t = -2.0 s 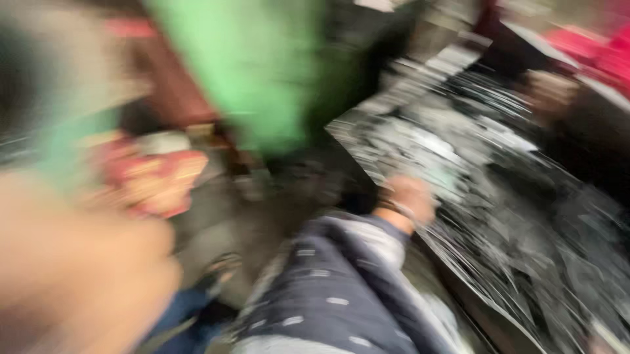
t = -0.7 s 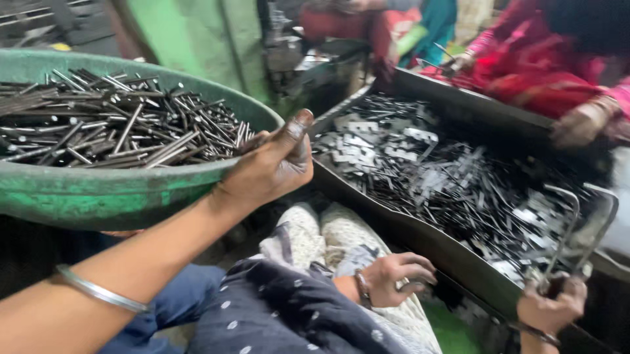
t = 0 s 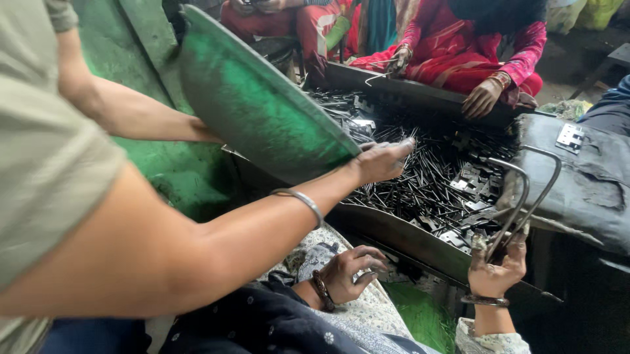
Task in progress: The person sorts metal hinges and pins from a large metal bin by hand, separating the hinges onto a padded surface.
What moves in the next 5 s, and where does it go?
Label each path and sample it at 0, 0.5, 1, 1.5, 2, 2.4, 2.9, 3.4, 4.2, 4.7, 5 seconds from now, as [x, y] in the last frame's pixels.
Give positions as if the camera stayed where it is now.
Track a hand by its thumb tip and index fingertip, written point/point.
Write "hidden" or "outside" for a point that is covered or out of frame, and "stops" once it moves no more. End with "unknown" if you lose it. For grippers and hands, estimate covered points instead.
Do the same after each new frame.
U-shaped metal tongs: [522, 197] [498, 204] [481, 210] [481, 210] [436, 216] [423, 190] [396, 174] [370, 157] [386, 181] [432, 204] [368, 172]
left hand: [389, 166]/[376, 171] [371, 272]/[379, 265] [372, 275]/[378, 268] [373, 271]/[376, 266] [399, 60]/[384, 75] [105, 124]/[90, 157] outside [275, 177]/[250, 144] [292, 181]/[285, 165] [290, 185]/[288, 167] [290, 187]/[287, 167]
right hand: [480, 238]/[506, 228] [469, 245]/[483, 242] [463, 247]/[475, 244] [459, 250]/[471, 247] [430, 249]/[452, 229] [407, 218]/[417, 183] [90, 102]/[23, 14] [370, 185]/[369, 150] [413, 202]/[404, 171] [448, 240]/[455, 206] [385, 202]/[391, 170]

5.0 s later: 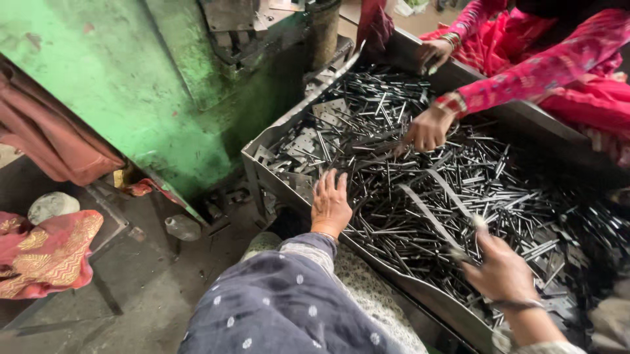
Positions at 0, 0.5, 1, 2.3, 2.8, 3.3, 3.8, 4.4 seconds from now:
U-shaped metal tongs: [445, 211] [471, 254] [490, 275] [358, 114] [405, 159] [478, 261] [354, 147] [404, 187]
left hand: [339, 197]/[342, 172] [341, 198]/[343, 178] [347, 196]/[348, 182] [342, 178]/[343, 161] [343, 176]/[337, 151] [342, 179]/[337, 154] [334, 186]/[335, 163] [331, 177]/[326, 154]
right hand: [458, 259]/[478, 220] [496, 299]/[497, 252] [493, 329]/[519, 293] [367, 138]/[379, 107] [436, 193]/[430, 149] [508, 312]/[506, 258] [375, 176]/[376, 142] [449, 216]/[427, 182]

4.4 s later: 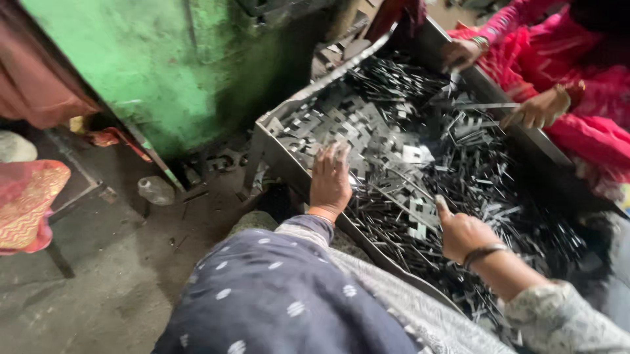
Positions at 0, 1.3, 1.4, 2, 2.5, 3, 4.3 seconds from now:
U-shaped metal tongs: [413, 195] [457, 301] [447, 297] [475, 302] [428, 266] [392, 203] [390, 176]
left hand: [344, 170]/[347, 145] [385, 243]/[389, 230] [385, 244]/[388, 229] [384, 243]/[384, 233] [385, 244]/[386, 233] [401, 275]/[412, 253] [405, 206]/[403, 199]
right hand: [453, 233]/[438, 194] [463, 291]/[477, 280] [457, 286]/[467, 273] [487, 309]/[496, 306] [429, 270]/[445, 249] [400, 213]/[398, 196] [472, 308]/[474, 297]

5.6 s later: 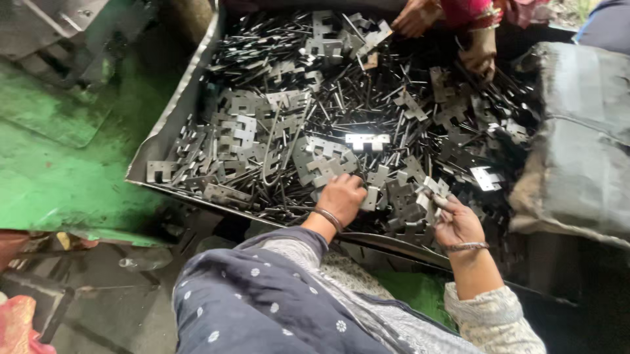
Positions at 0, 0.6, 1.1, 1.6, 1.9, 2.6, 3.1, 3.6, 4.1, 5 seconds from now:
notched steel hinge leaf: [433, 198] [435, 197] [407, 186] [577, 153] hidden hidden hidden hidden hidden hidden
notched steel hinge leaf: [342, 179] [316, 186] [389, 183] [574, 156] hidden hidden hidden hidden hidden hidden
notched steel hinge leaf: hidden hidden hidden [310, 169] [305, 164] [347, 171] [334, 164] [391, 184] [599, 151] hidden
notched steel hinge leaf: hidden hidden hidden hidden [393, 190] [442, 194] [434, 185] [404, 183] [602, 151] hidden
notched steel hinge leaf: hidden hidden hidden hidden hidden hidden hidden hidden [311, 190] [333, 177]
left hand: [362, 201]/[361, 195] [327, 165]/[331, 161] [387, 198]/[387, 189] [322, 165]/[318, 156] [304, 151]/[302, 139] [351, 180]/[353, 171] [348, 169]/[346, 164] [374, 177]/[383, 180] [317, 204]/[303, 192] [345, 181]/[345, 183]
right hand: [441, 197]/[435, 188] [434, 211]/[445, 188] [423, 205]/[424, 187] [552, 165]/[572, 151] [388, 211]/[395, 177] [441, 190]/[439, 181] [434, 193]/[438, 178] [412, 198]/[409, 181] [570, 174]/[575, 161] [469, 160]/[471, 151]

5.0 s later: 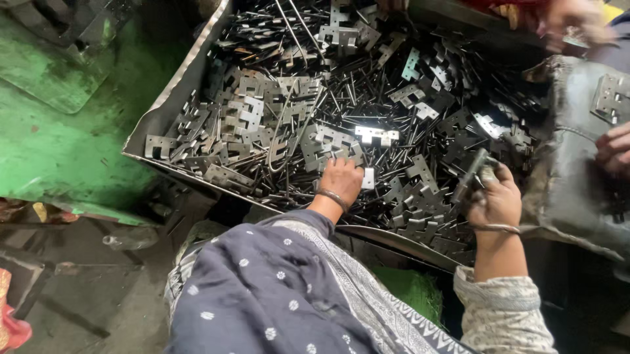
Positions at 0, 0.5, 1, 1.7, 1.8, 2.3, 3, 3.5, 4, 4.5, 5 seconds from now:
notched steel hinge leaf: [472, 179] [426, 171] [482, 156] [597, 172] [597, 172] hidden hidden hidden hidden hidden hidden
notched steel hinge leaf: [345, 169] [317, 163] [472, 159] [589, 172] [589, 172] hidden hidden hidden hidden hidden hidden
notched steel hinge leaf: hidden hidden hidden [351, 151] [326, 142] [364, 175] [470, 166] [468, 169] [336, 174] [413, 186] [608, 158]
notched steel hinge leaf: hidden hidden hidden [410, 179] [405, 183] [476, 168] [476, 169] [475, 167] [407, 181] [423, 186] [613, 158]
left hand: [355, 174]/[354, 176] [316, 148]/[326, 148] [363, 192]/[353, 156] [323, 154]/[312, 131] [325, 166]/[323, 138] [360, 173]/[362, 171] [354, 184]/[341, 157] [350, 180]/[344, 160] [356, 169]/[358, 162] [397, 202]/[394, 177] [331, 179]/[336, 173]
right hand: [485, 167]/[488, 158] [424, 188]/[428, 161] [490, 176]/[490, 163] [398, 194]/[389, 167] [401, 192]/[391, 174] [470, 188]/[481, 171] [472, 183]/[469, 166] [470, 186]/[467, 168] [413, 192]/[409, 166] [433, 197]/[427, 177] [594, 182]/[621, 157]

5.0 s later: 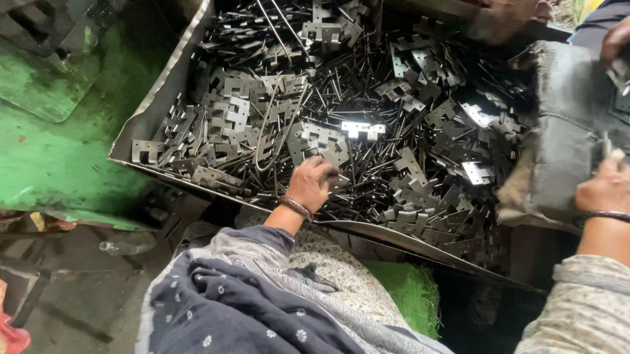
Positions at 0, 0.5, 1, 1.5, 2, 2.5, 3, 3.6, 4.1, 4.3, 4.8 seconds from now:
notched steel hinge leaf: [610, 152] [604, 178] [604, 178] hidden hidden hidden hidden hidden hidden hidden hidden
notched steel hinge leaf: [615, 152] [609, 179] [609, 179] hidden hidden hidden hidden hidden hidden hidden hidden
notched steel hinge leaf: [330, 172] [345, 147] [340, 154] [375, 188] [614, 162] [599, 176] [599, 176] hidden hidden hidden hidden
notched steel hinge leaf: hidden [414, 166] [469, 171] [382, 194] [619, 161] [609, 176] [609, 176] hidden hidden hidden hidden
notched steel hinge leaf: hidden hidden hidden [335, 163] [335, 169] [324, 149] [352, 195] [360, 188] [608, 159] [608, 162] [598, 177]
notched steel hinge leaf: hidden hidden hidden hidden hidden [416, 190] [460, 175] [369, 184] [613, 159] [613, 162] [605, 177]
notched steel hinge leaf: hidden hidden hidden hidden hidden hidden hidden hidden [335, 150] [335, 150] [334, 125]
left hand: [329, 178]/[334, 173] [355, 147]/[351, 135] [345, 164]/[349, 147] [381, 171]/[382, 179] [323, 200]/[330, 172] [325, 144]/[322, 140] [345, 193]/[351, 186] [347, 174]/[361, 168] [337, 186]/[348, 169] [334, 195]/[346, 176] [314, 141]/[303, 128]
right hand: [598, 178]/[626, 151] [412, 171]/[419, 154] [475, 182]/[482, 169] [391, 211]/[384, 184] [594, 186]/[597, 181] [418, 193]/[412, 177] [470, 171]/[470, 162] [377, 190]/[370, 173] [563, 166]/[579, 144] [597, 183]/[622, 152] [443, 201]/[429, 185]

